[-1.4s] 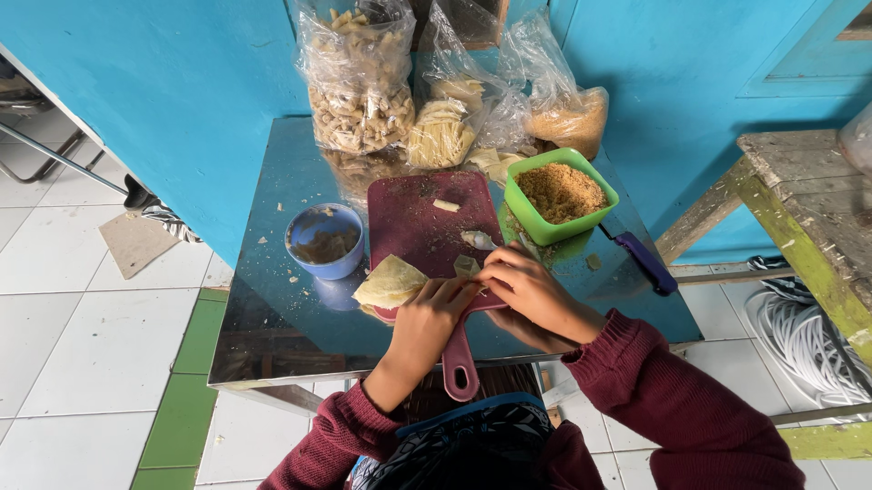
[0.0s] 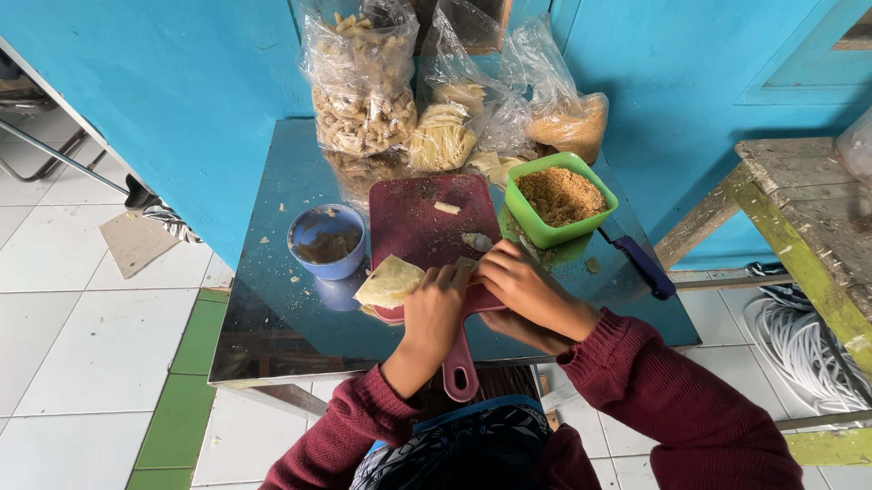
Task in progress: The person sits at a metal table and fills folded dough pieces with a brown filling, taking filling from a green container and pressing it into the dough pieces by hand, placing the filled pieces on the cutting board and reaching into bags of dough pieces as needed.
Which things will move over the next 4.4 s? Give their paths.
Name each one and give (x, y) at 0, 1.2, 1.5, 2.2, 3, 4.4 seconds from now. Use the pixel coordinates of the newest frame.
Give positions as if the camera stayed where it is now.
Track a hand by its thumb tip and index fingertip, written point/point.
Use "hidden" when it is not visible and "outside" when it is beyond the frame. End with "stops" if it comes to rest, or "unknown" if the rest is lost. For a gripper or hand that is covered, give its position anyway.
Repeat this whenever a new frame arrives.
white plastic spoon: (481, 244) (481, 244) (481, 244) (482, 244) (482, 245) (490, 262)
thin dough wrapper: (466, 268) (465, 265) (466, 254) (452, 247) (484, 191) (484, 191)
thin dough wrapper: hidden hidden hidden hidden (395, 248) (475, 288)
left hand: (459, 283)/(462, 273) (450, 280)/(458, 261) (453, 273)/(452, 253) (406, 292)/(400, 264) (385, 239)/(378, 242) (480, 314)/(479, 295)
right hand: (484, 287)/(482, 281) (479, 275)/(472, 265) (480, 266)/(472, 255) (464, 251)/(455, 235) (492, 248)/(496, 240) (511, 283)/(503, 270)

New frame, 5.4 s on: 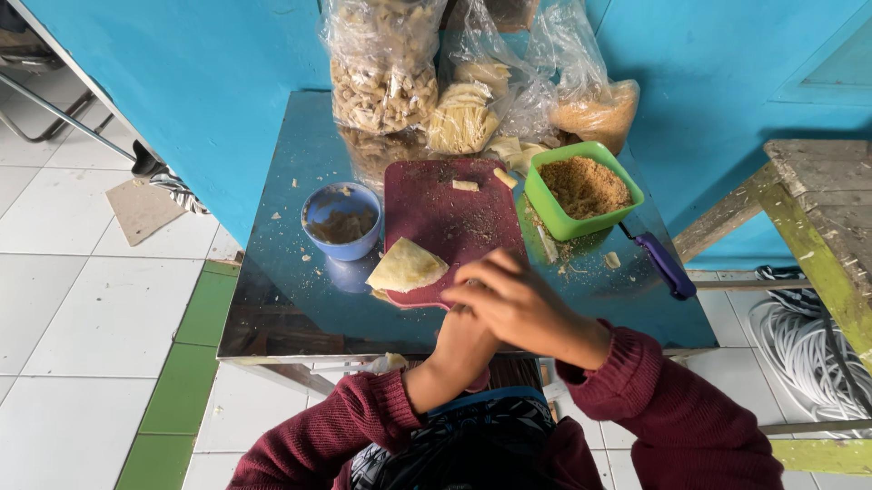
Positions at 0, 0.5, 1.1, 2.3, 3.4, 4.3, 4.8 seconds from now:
left hand: (485, 324)/(483, 313) (494, 311)/(496, 283) (493, 313)/(496, 284) (490, 312)/(494, 282) (488, 314)/(494, 282) (479, 307)/(494, 275) (458, 296)/(458, 285)
right hand: (479, 304)/(453, 294) (362, 382)/(359, 381) (366, 369)/(375, 363) (507, 231)/(503, 222) (502, 242)/(506, 233) (519, 241)/(526, 237) (579, 206)/(579, 205)

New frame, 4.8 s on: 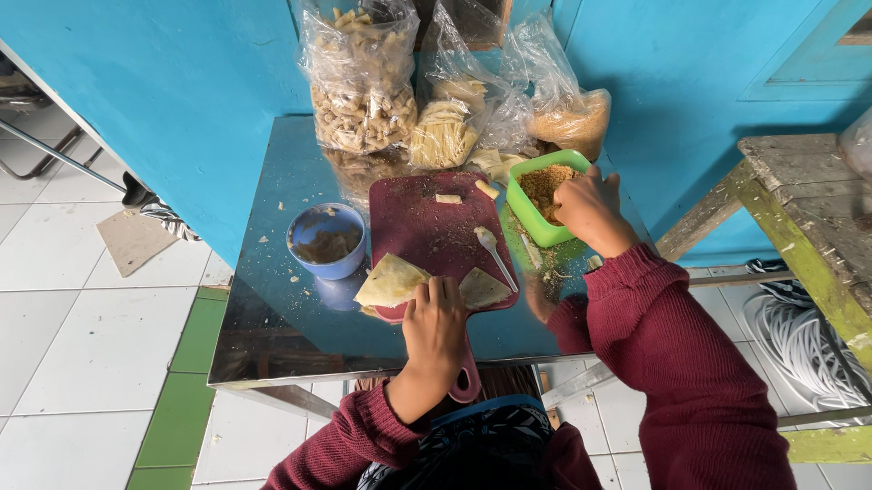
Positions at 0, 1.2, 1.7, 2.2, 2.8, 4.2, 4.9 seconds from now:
thin dough wrapper: (482, 289) (470, 290) (463, 292) (472, 290) stops
left hand: (447, 307)/(446, 296) (454, 304)/(443, 296) (449, 296)/(440, 287) (462, 287)/(452, 278) (466, 296)/(460, 292) (464, 291)/(455, 291) (456, 296)/(458, 279)
right hand: (561, 212)/(562, 211) (469, 298)/(460, 291) (466, 294)/(464, 288) (489, 296)/(496, 285) (485, 287)/(491, 279) (477, 290)/(475, 287) (476, 299)/(472, 285)

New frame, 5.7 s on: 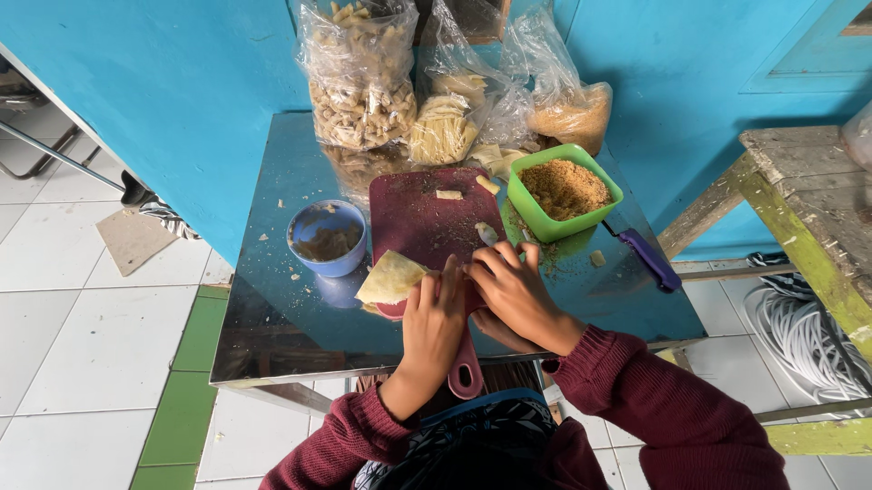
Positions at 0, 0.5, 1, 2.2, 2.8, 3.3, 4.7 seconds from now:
thin dough wrapper: (465, 271) (453, 259) (450, 201) stops
thin dough wrapper: hidden hidden (410, 274) hidden (488, 289) stops
left hand: (453, 299)/(455, 269) (411, 286)/(413, 259) (404, 281)/(399, 275) (492, 273)/(478, 282) (476, 315)/(481, 293) stops
right hand: (478, 304)/(469, 268) (471, 266)/(463, 248) (443, 277)/(434, 273) (497, 253)/(509, 246) (521, 260)/(495, 261) (519, 270)/(494, 250) (524, 244)/(492, 246)

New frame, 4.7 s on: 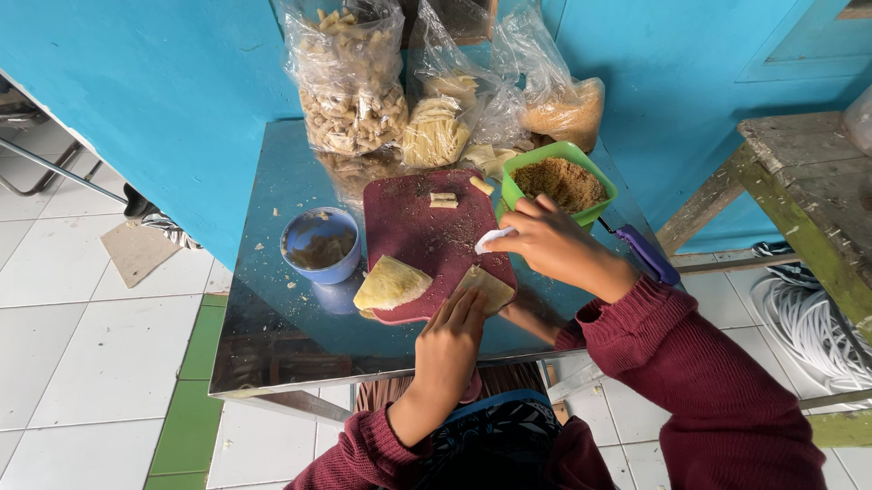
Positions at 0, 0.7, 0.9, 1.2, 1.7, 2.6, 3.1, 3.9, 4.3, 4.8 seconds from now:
white plastic spoon: (497, 237) (490, 256) (488, 234) (477, 237) (482, 245) stops
thin dough wrapper: (484, 289) (482, 290) (484, 290) (482, 291) (482, 291) (476, 290) (465, 284) (464, 285) (473, 291) (473, 289)
left hand: (475, 318)/(478, 295) (475, 317)/(478, 293) (482, 314)/(478, 300) (460, 301)/(447, 286) (456, 297)/(449, 290) (450, 298)/(451, 287) (467, 305)/(448, 291) (470, 306)/(448, 287) (456, 294)/(446, 285) (466, 295)/(459, 294)
right hand: (519, 245)/(487, 247) (507, 292)/(480, 257) (518, 256)/(494, 231) (503, 260)/(493, 246) (540, 204)/(540, 193) (492, 251)/(495, 246) (470, 303)/(464, 294) (471, 295)/(471, 291) (498, 281)/(496, 276) (494, 283)/(501, 277)

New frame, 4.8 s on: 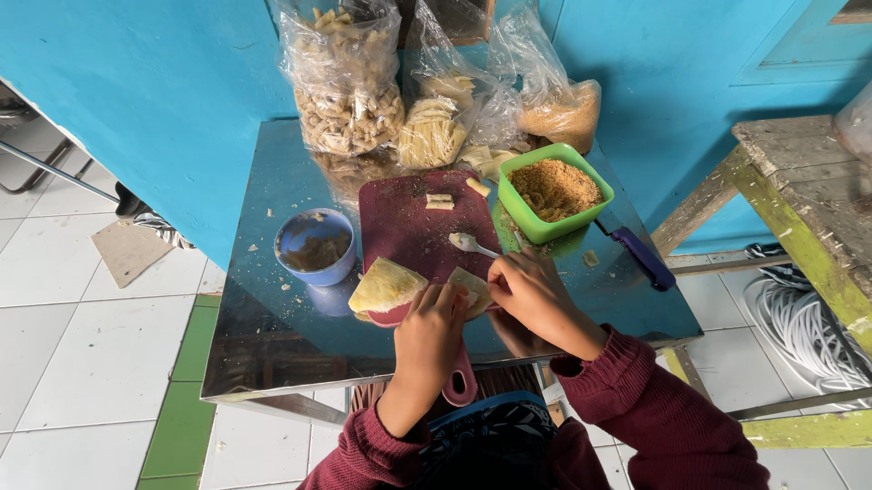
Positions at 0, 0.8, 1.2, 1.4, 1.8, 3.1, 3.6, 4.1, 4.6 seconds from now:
thin dough wrapper: (469, 291) (463, 285) (461, 284) (462, 285) (461, 283) (459, 275) (451, 271) (425, 219) (444, 220)
thin dough wrapper: hidden hidden hidden hidden hidden hidden hidden (400, 282) (352, 245)
left hand: (462, 297)/(455, 297) (470, 308)/(455, 294) (463, 307)/(451, 304) (461, 298)/(453, 294) (464, 308)/(456, 300) (448, 291)/(450, 262) (395, 293)/(398, 265) (385, 278)/(380, 275) (338, 242)/(333, 238)
right hand: (490, 285)/(497, 279) (484, 312)/(475, 300) (478, 319)/(478, 312) (476, 299)/(473, 295) (474, 316)/(476, 306) (470, 312)/(460, 277) (473, 289)/(456, 255) (430, 223)/(434, 217) (486, 256)/(495, 249)

